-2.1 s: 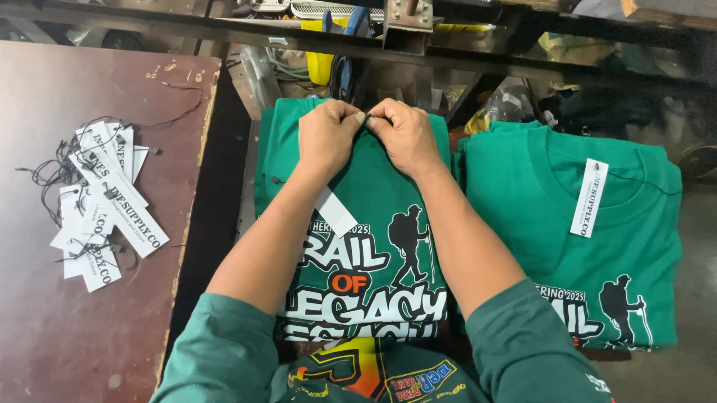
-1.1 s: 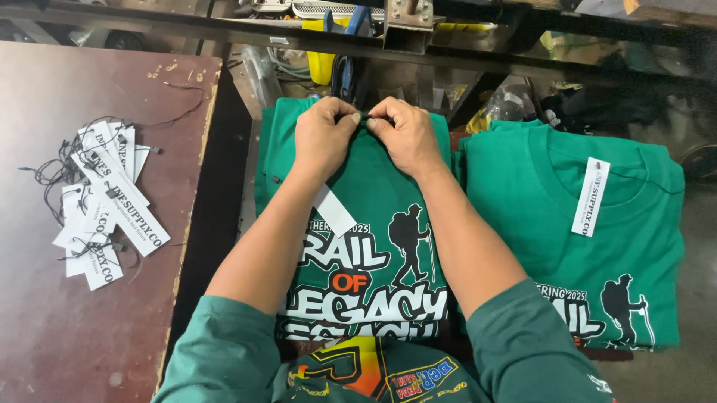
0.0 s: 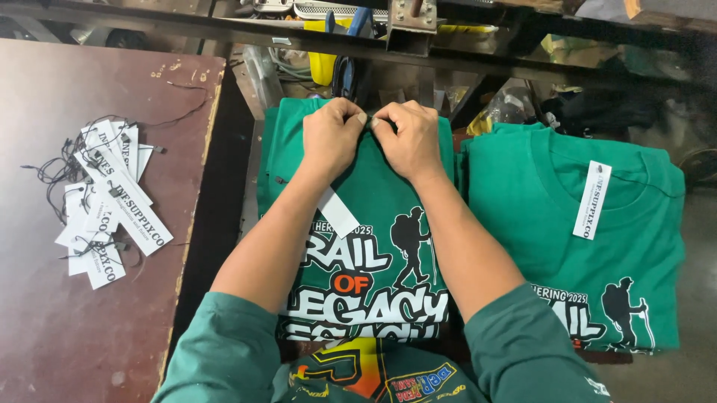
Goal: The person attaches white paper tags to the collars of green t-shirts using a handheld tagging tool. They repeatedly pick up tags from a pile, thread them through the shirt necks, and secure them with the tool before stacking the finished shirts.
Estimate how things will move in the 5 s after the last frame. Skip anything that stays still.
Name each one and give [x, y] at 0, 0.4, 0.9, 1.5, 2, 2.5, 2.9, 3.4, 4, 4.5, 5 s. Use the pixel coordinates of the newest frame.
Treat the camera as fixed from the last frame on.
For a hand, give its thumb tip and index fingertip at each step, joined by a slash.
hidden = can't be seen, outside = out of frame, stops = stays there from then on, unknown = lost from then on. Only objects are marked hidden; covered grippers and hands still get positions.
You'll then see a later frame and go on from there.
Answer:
white paper tag with black string: [330, 207] [330, 207] [331, 206] [331, 205] [311, 200] [340, 154] [342, 148] [339, 141] [348, 160] [347, 147] [345, 145]
left hand: [360, 116]/[361, 115] [363, 118]/[363, 118] [366, 119]/[363, 120] [361, 110]/[361, 113] [355, 120]/[355, 113] [367, 104]/[367, 99] [361, 84]/[341, 76] [412, 328]/[424, 287] [373, 295]/[378, 283] [416, 320]/[417, 303] [352, 307]/[370, 281]
right hand: [375, 120]/[375, 122] [374, 116]/[375, 118] [374, 114]/[381, 121] [383, 114]/[381, 113] [402, 104]/[397, 108] [472, 120]/[473, 123] [483, 116]/[479, 122] [501, 132]/[502, 134] [469, 176]/[472, 197] [432, 168]/[441, 163] [439, 168]/[447, 164]

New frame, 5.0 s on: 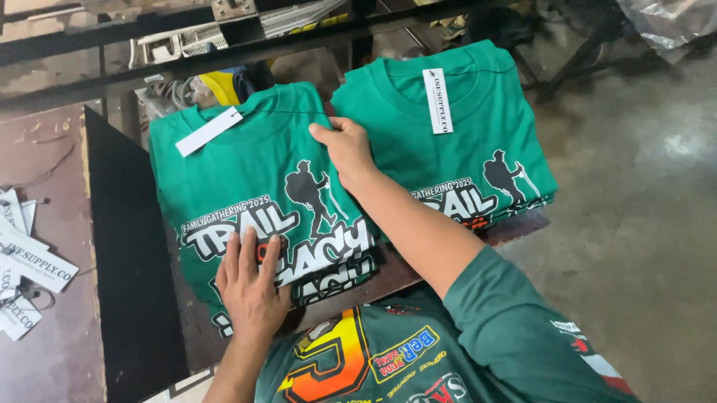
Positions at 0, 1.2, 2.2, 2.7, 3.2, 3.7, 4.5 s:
green printed t-shirt: [263, 193] [440, 135] [439, 143] [422, 145] stops
white paper tag with black string: [208, 131] [403, 82] [406, 85] stops
white paper tag with black string: [27, 255] [27, 255] [27, 255] [27, 255] [27, 255] [42, 249] [31, 228]
left hand: [277, 268]/[277, 236] [472, 208]/[478, 178] [428, 126]/[404, 81] [212, 120]/[169, 90] outside outside outside
right hand: [309, 124]/[321, 120] [511, 71]/[515, 50] [424, 90]/[427, 57] [427, 64]/[423, 36] [140, 172]/[128, 159] [46, 258]/[36, 230] [35, 227]/[37, 220]

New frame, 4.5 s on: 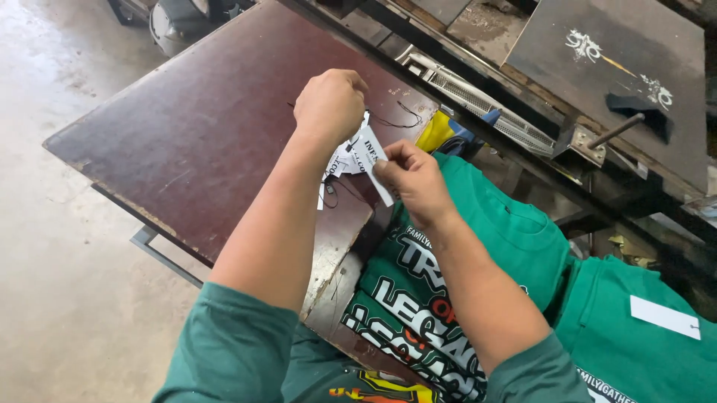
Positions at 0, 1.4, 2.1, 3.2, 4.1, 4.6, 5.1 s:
white paper tag with black string: [374, 160] [494, 290] [490, 290] [474, 284] [480, 282] [463, 286] [465, 283]
left hand: [352, 91]/[366, 93] [477, 254]/[501, 249] [474, 216]/[489, 211] [477, 232]/[473, 229] [488, 225]/[480, 227] [493, 202]/[491, 199] [496, 202]/[493, 199]
right hand: [378, 163]/[382, 160] [508, 275]/[518, 262] [502, 242]/[498, 238] [512, 232]/[502, 226] [538, 230]/[534, 233] [506, 216]/[508, 212] [515, 204]/[518, 207]

